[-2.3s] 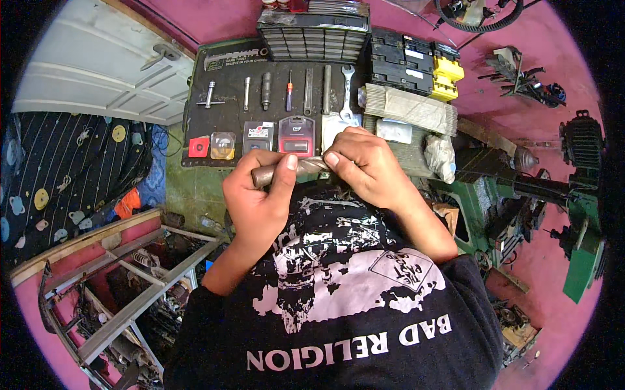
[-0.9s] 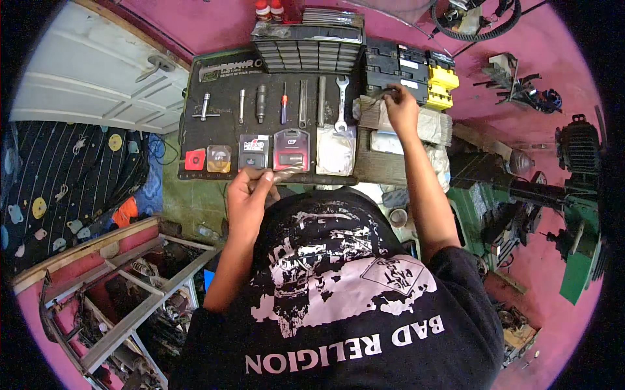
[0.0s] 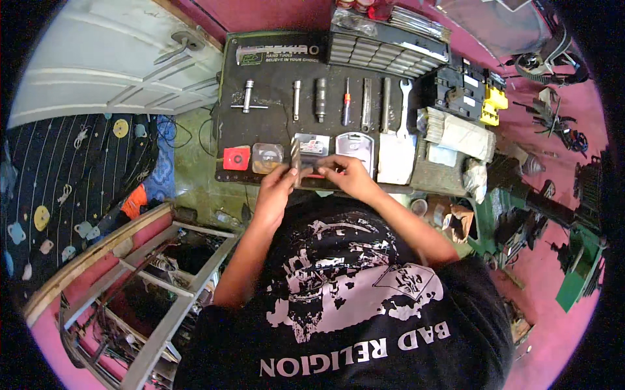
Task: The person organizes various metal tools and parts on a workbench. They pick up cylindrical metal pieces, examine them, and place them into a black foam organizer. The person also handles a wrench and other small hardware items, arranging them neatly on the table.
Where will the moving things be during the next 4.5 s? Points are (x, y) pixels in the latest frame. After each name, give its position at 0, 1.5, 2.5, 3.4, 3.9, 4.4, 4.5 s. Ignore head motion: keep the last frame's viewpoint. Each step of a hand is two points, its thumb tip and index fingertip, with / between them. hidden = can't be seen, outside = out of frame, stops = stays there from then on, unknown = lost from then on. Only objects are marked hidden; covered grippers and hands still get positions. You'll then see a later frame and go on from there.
fluted steel end mill: (296, 161) (279, 99) stops
chrome T-handle tap wrench: (248, 97) (248, 97) (248, 97) (250, 101) (254, 159) (356, 138) (368, 140)
left hand: (295, 169)/(299, 166) (282, 104)/(278, 105) (283, 104)/(277, 103) (247, 114)/(243, 111) (256, 150)/(250, 160) (344, 154)/(345, 159) (355, 154)/(357, 160)
right hand: (323, 170)/(322, 161) (285, 120)/(287, 116) (282, 119)/(288, 115) (257, 116)/(259, 116) (267, 168)/(264, 164) (356, 164)/(356, 159) (370, 166)/(369, 160)

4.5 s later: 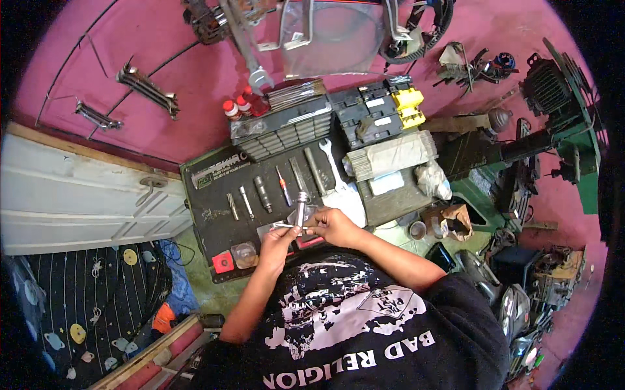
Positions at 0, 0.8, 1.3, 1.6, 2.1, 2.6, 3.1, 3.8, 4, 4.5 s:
chrome T-handle tap wrench: (301, 213) (308, 204) (317, 223) (321, 219) (328, 218) (311, 224) (313, 221) (314, 221) (319, 221) (312, 220)
small dark piece of sandpaper: (365, 127) (347, 150) (322, 204) (326, 221) (357, 179) (325, 222) (323, 229) (320, 225) (318, 212) (321, 231)
left hand: (296, 228)/(301, 232) (309, 226)/(312, 222) (316, 241)/(320, 237) (320, 244)/(323, 240) (322, 242)/(330, 242) (312, 242)/(321, 236) (311, 243)/(322, 236) (312, 242)/(321, 237) (315, 243)/(325, 237) (306, 243)/(317, 236)
right hand: (309, 232)/(307, 227) (348, 158)/(337, 149) (332, 214)/(317, 215) (337, 226)/(322, 229) (357, 195)/(349, 188) (333, 231)/(322, 225) (320, 233)/(307, 230) (316, 232)/(298, 218) (317, 222)/(300, 210) (321, 237)/(301, 217)

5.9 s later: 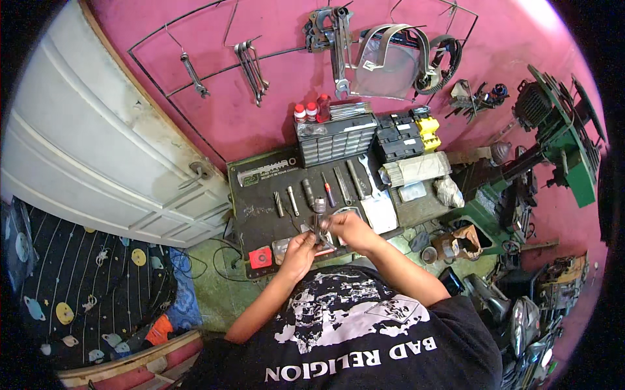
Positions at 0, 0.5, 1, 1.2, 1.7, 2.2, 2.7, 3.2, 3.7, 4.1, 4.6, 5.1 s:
chrome T-handle tap wrench: (319, 221) (318, 221) (314, 225) (313, 226) (308, 227) (321, 228) (316, 230) (318, 237) (318, 235) (336, 231) (352, 224) (362, 215)
small dark piece of sandpaper: (325, 224) (325, 211) (317, 205) (316, 205) (319, 204) (341, 185) (331, 211) (336, 208) (338, 213) (349, 203) (362, 198) (365, 193)
left hand: (312, 235)/(322, 233) (307, 235)/(316, 236) (307, 238)/(314, 241) (302, 241)/(312, 242) (304, 242)/(308, 247) (304, 246)/(313, 248) (310, 249)/(311, 250) (310, 251)/(306, 241) (307, 249)/(308, 240) (325, 247)/(325, 242) (347, 240)/(343, 235) (358, 230)/(358, 219)
right hand: (323, 222)/(322, 229) (318, 217)/(312, 218) (318, 203)/(307, 211) (314, 202)/(305, 209) (311, 198)/(303, 205) (340, 173)/(332, 193) (323, 209)/(317, 210) (327, 206)/(336, 219) (332, 213)/(330, 213) (352, 193)/(337, 207) (360, 195)/(369, 210) (364, 189)/(368, 200)

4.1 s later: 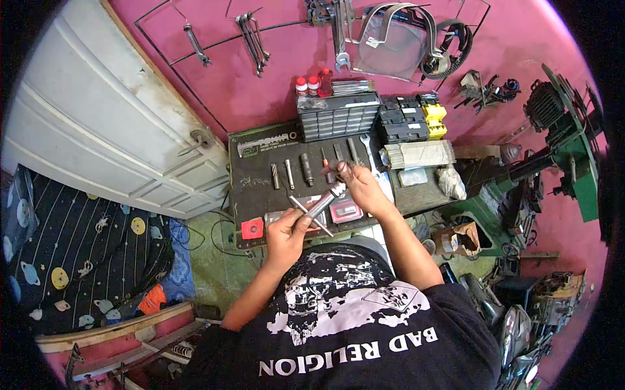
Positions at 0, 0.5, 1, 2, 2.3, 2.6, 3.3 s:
chrome T-handle tap wrench: (323, 202) (341, 196) (352, 189) (359, 191) (356, 190) (354, 184) (336, 197)
small dark piece of sandpaper: (338, 174) (353, 170) (359, 167) (371, 165) (366, 170) (377, 153) (362, 180)
left hand: (310, 218)/(311, 213) (334, 212)/(330, 207) (346, 204)/(347, 191) (349, 205)/(348, 194) (343, 204)/(345, 195) (339, 202)/(345, 197) (323, 209)/(327, 211)
right hand: (341, 163)/(326, 178) (350, 167)/(360, 185) (357, 163)/(361, 176) (369, 158)/(374, 178) (365, 160)/(364, 177) (379, 152)/(356, 150) (363, 201)/(362, 192)

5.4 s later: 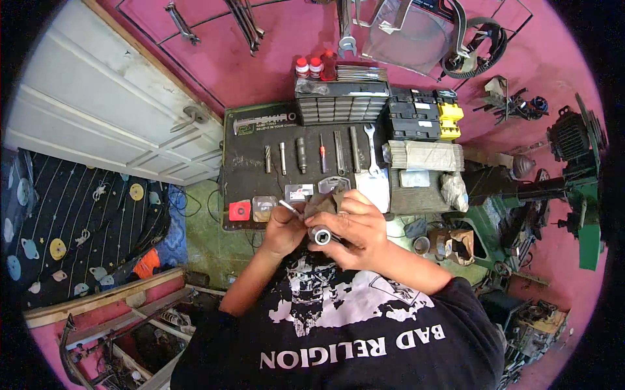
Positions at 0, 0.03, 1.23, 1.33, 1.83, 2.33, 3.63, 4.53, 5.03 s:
chrome T-handle tap wrench: (316, 229) (317, 229) (327, 211) (327, 212) (335, 216) (336, 208) (311, 195) (308, 201) (319, 215)
small dark piece of sandpaper: (324, 204) (325, 203) (321, 201) (321, 201) (327, 191) (359, 157) (334, 190) (406, 126) (408, 118)
left hand: (302, 221)/(306, 213) (304, 220)/(306, 213) (316, 211)/(314, 205) (318, 212)/(316, 205) (326, 211)/(323, 208) (319, 201)/(316, 196) (315, 203)/(313, 188) (299, 203)/(304, 195) (311, 222)/(313, 211)
right hand: (314, 247)/(312, 222) (315, 246)/(312, 221) (321, 201)/(323, 197) (320, 201)/(317, 196) (335, 206)/(332, 198) (361, 167)/(351, 158) (330, 205)/(320, 194) (412, 127)/(410, 122) (399, 142)/(401, 130)

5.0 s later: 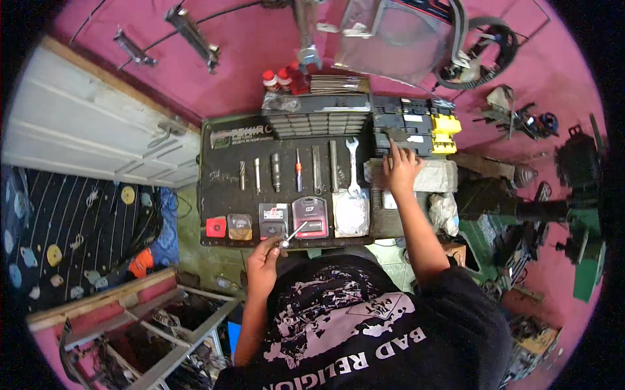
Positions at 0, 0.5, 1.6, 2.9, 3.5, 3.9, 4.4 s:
chrome T-handle tap wrench: (284, 244) (257, 251) (228, 171) stops
left hand: (278, 248)/(281, 237) (252, 249)/(256, 245) (219, 181)/(225, 178) (211, 195)/(210, 182) (242, 238)/(240, 233) (288, 185)/(292, 177) (322, 117)/(318, 110)
right hand: (386, 160)/(388, 146) (267, 255)/(270, 257) (240, 183)/(240, 180) (270, 194)/(267, 183) (296, 248)/(300, 248) (361, 192)/(366, 189) (374, 115)/(370, 111)

